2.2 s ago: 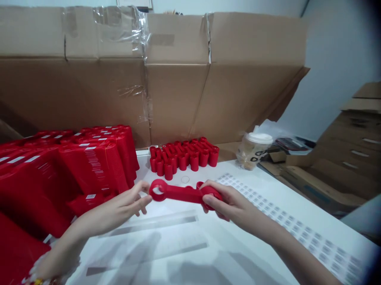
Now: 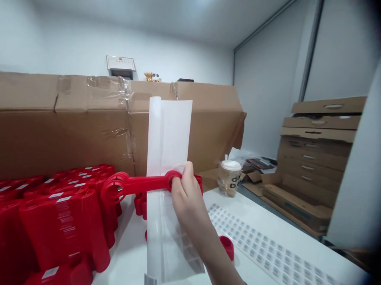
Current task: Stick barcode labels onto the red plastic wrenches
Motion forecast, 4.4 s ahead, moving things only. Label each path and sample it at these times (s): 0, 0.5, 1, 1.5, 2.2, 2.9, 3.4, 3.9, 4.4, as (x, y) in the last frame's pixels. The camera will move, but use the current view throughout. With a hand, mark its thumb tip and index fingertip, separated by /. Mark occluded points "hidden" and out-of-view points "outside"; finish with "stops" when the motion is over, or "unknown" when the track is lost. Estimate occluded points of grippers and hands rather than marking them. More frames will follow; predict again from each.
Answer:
bunch of red plastic wrenches: (146, 184) (147, 185) (149, 184) (162, 175) (166, 173) stops
partly used barcode label sheet: (168, 194) (169, 194) (170, 194) (184, 184) (185, 177) (186, 177) (186, 174) (187, 172) (184, 171)
barcode label: (151, 280) (152, 279) (157, 271) (162, 263) (161, 257) (161, 257) (160, 257) (159, 255) (164, 255)
right hand: (176, 179)/(181, 180) (178, 176)/(182, 179) (181, 175)/(183, 179) (195, 171)/(198, 172) (193, 168)/(199, 172) (193, 169)/(199, 172) (191, 168)/(197, 173) (193, 168)/(198, 172) (195, 170)/(199, 171)

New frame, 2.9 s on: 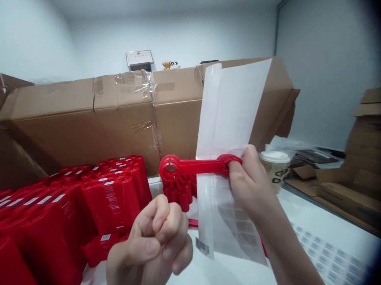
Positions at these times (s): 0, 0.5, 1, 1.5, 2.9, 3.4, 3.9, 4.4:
bunch of red plastic wrenches: (200, 166) (201, 167) (199, 167) (200, 167) (198, 170) (176, 183) (167, 190) (170, 194)
partly used barcode label sheet: (225, 170) (224, 167) (225, 164) (222, 163) (208, 177) (191, 191) (182, 210) (184, 213)
barcode label: (202, 247) (202, 247) (201, 245) (207, 246) hidden (171, 194) (157, 191) (163, 196)
left hand: (160, 251)/(148, 235) (141, 226)/(138, 236) (182, 236)/(182, 254) (200, 235)/(199, 251) (183, 213)/(182, 196) (172, 190)/(166, 202) (155, 185)/(153, 200) (160, 191)/(157, 202)
right hand: (232, 162)/(242, 165) (230, 160)/(239, 166) (233, 160)/(241, 164) (235, 162)/(242, 164) (217, 167)/(214, 163) (199, 174)/(199, 172) (190, 181)/(192, 186) (194, 186)/(196, 190)

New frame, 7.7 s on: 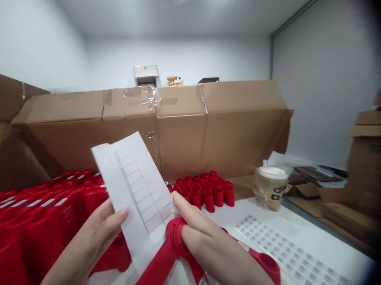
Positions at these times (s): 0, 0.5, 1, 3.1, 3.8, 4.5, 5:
bunch of red plastic wrenches: (162, 263) (142, 275) (161, 271) (179, 208) (202, 184) (188, 245) (174, 260)
partly used barcode label sheet: (146, 218) (140, 230) (137, 221) (182, 225) (198, 203) (189, 221) (158, 225)
barcode label: hidden hidden hidden (213, 236) (232, 214) (231, 250) (224, 252)
left hand: (131, 200)/(136, 189) (137, 188)/(137, 185) (121, 186)/(127, 178) unknown
right hand: (181, 225)/(165, 213) (155, 243)/(144, 225) (177, 240)/(153, 218) (202, 191)/(184, 172) (222, 183)/(208, 163) (206, 212)/(176, 199) (189, 240)/(144, 233)

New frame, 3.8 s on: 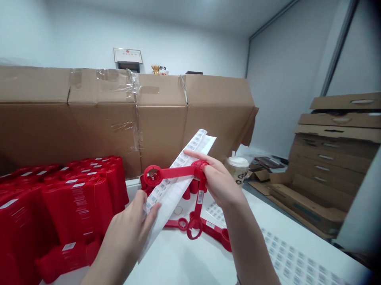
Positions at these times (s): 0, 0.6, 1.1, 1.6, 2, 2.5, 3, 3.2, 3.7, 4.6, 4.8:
bunch of red plastic wrenches: (177, 172) (157, 230) (142, 246) (145, 252) (142, 239) (139, 221) (141, 208) (143, 204) (144, 203) (126, 233) (119, 242)
partly used barcode label sheet: (171, 190) (160, 207) (127, 214) (125, 221) (144, 212) (150, 215) (151, 215) (152, 216) (151, 214) (136, 224) (128, 224)
barcode label: (201, 197) (195, 229) (189, 231) (183, 234) (178, 235) (177, 229) (174, 223) (173, 221) (178, 229) hidden hidden
left hand: (157, 201)/(147, 209) (121, 203)/(130, 197) (119, 180)/(125, 180) (102, 171)/(111, 181) (134, 192)/(131, 196) (137, 191)/(140, 191) (126, 195)/(140, 189) (134, 209)/(142, 192) (130, 201)/(138, 191) (121, 182)/(120, 178) (119, 178)/(115, 177)
right hand: (195, 170)/(184, 152) (177, 197)/(149, 188) (159, 225)/(111, 224) (165, 230)/(107, 233) (169, 207)/(130, 197) (167, 194)/(141, 187) (166, 184)/(148, 179) (166, 182)/(150, 176) (163, 189)/(147, 185) (150, 213)/(124, 205) (140, 224)/(114, 216)

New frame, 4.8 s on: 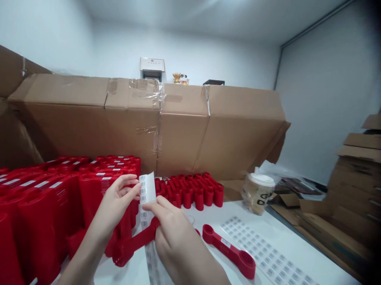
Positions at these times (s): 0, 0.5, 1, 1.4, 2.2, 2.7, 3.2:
bunch of red plastic wrenches: (143, 238) (140, 240) (152, 225) (172, 193) (174, 201) (174, 201) (172, 199)
partly used barcode label sheet: (151, 223) (147, 223) (163, 236) (180, 220) (179, 223) (179, 222) (175, 220)
barcode label: hidden hidden hidden (197, 222) (194, 235) (194, 236) (190, 234)
barcode label: hidden hidden (138, 173) (172, 209) (163, 202) stops
barcode label: hidden hidden (136, 185) (161, 255) hidden hidden hidden
barcode label: hidden hidden (137, 195) (157, 269) (152, 256) (156, 254) (158, 242)
left hand: (146, 180)/(140, 177) (145, 182)/(140, 181) (136, 181)/(135, 175) (169, 201)/(162, 211) (160, 197)/(154, 201) (162, 196)/(156, 203) (165, 193)/(146, 207)
right hand: (162, 226)/(138, 213) (160, 231)/(139, 224) (168, 214)/(151, 207) (197, 189)/(178, 176) (194, 199)/(173, 181) (195, 201)/(173, 180) (191, 198)/(171, 180)

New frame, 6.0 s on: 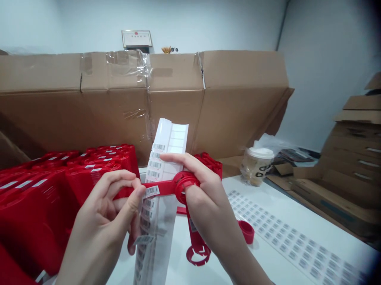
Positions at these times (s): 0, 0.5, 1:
bunch of red plastic wrenches: (160, 188) (159, 189) (161, 178)
barcode label: (151, 192) (151, 191) (160, 178)
left hand: (147, 186)/(137, 180) (148, 183)/(138, 178) (123, 175)/(79, 167)
right hand: (186, 185)/(160, 157) (184, 186)/(158, 157) (189, 172)/(169, 152)

